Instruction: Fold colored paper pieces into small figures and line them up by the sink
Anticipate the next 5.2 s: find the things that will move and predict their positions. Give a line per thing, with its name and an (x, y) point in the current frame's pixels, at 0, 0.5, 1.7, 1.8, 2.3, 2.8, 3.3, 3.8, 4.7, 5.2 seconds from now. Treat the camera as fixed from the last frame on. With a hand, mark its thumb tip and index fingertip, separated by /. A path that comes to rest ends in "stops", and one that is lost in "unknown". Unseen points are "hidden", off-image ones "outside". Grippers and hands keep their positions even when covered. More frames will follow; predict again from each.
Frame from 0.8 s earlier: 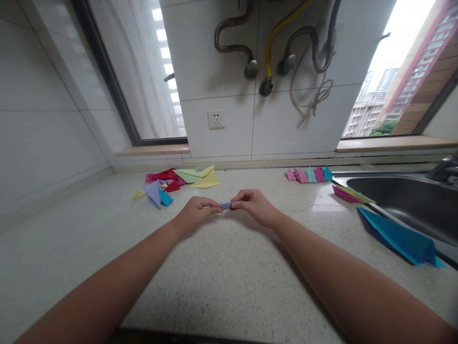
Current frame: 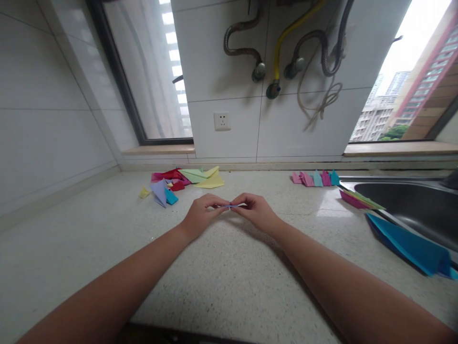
left hand: (228, 208)/(230, 204) (229, 208)/(229, 205) (229, 212)/(229, 210) (229, 210)/(228, 207) (224, 211)/(227, 208) (223, 211)/(227, 210) (225, 213)/(230, 212) (224, 200)/(225, 202) (223, 200)/(222, 195) (225, 204)/(225, 199)

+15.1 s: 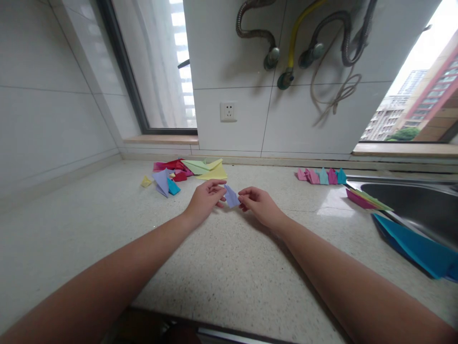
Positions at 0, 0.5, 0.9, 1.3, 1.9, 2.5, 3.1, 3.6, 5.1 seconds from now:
small lavender folded paper figure: (231, 196) (233, 191) (232, 194) (230, 193) (262, 191) (306, 176) stops
left hand: (228, 190)/(226, 183) (232, 195)/(229, 185) (234, 200)/(233, 198) (232, 200)/(229, 197) (263, 193)/(258, 193) (307, 179)/(305, 179) (308, 179)/(305, 181) (309, 180)/(305, 182) (313, 184)/(304, 171)
right hand: (239, 197)/(239, 196) (240, 195)/(239, 200) (238, 199)/(239, 200) (244, 200)/(243, 198) (299, 198)/(294, 194) (309, 191)/(305, 188) (306, 193)/(302, 191) (304, 194)/(300, 192) (302, 196)/(301, 197)

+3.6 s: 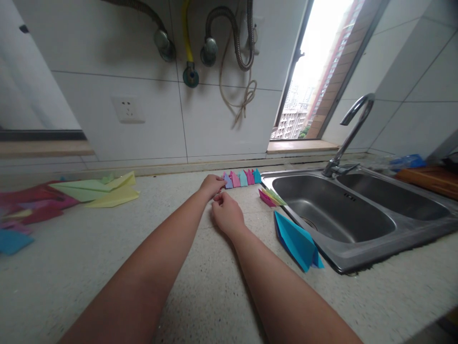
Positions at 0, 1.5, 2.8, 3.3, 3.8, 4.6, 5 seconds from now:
left hand: (228, 183)/(226, 185) (232, 187)/(225, 174) unknown
right hand: (217, 203)/(215, 202) (216, 205)/(216, 207) (220, 197)/(218, 199) (218, 198)/(217, 200) (213, 201)/(210, 202) (160, 255)/(164, 226) (164, 247)/(163, 226)

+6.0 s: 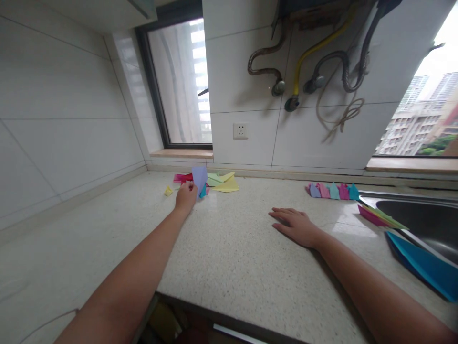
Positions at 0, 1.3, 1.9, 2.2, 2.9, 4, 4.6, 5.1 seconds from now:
large lavender paper airplane: (199, 179) (199, 170) (264, 205) (274, 216) (278, 210) (260, 213) (263, 217) (265, 217)
left hand: (197, 186)/(197, 188) (198, 176)/(197, 177) (254, 209)/(254, 208) (257, 213)/(257, 211) (258, 218)/(255, 205) (259, 223)/(263, 219) (260, 223)/(266, 220) (260, 225)/(268, 223)
right hand: (275, 224)/(270, 213) (276, 225)/(270, 214) (278, 217)/(272, 212) (279, 217)/(275, 219) (292, 207)/(292, 212) (278, 222)/(276, 219) (276, 228)/(271, 224) (275, 226)/(271, 224)

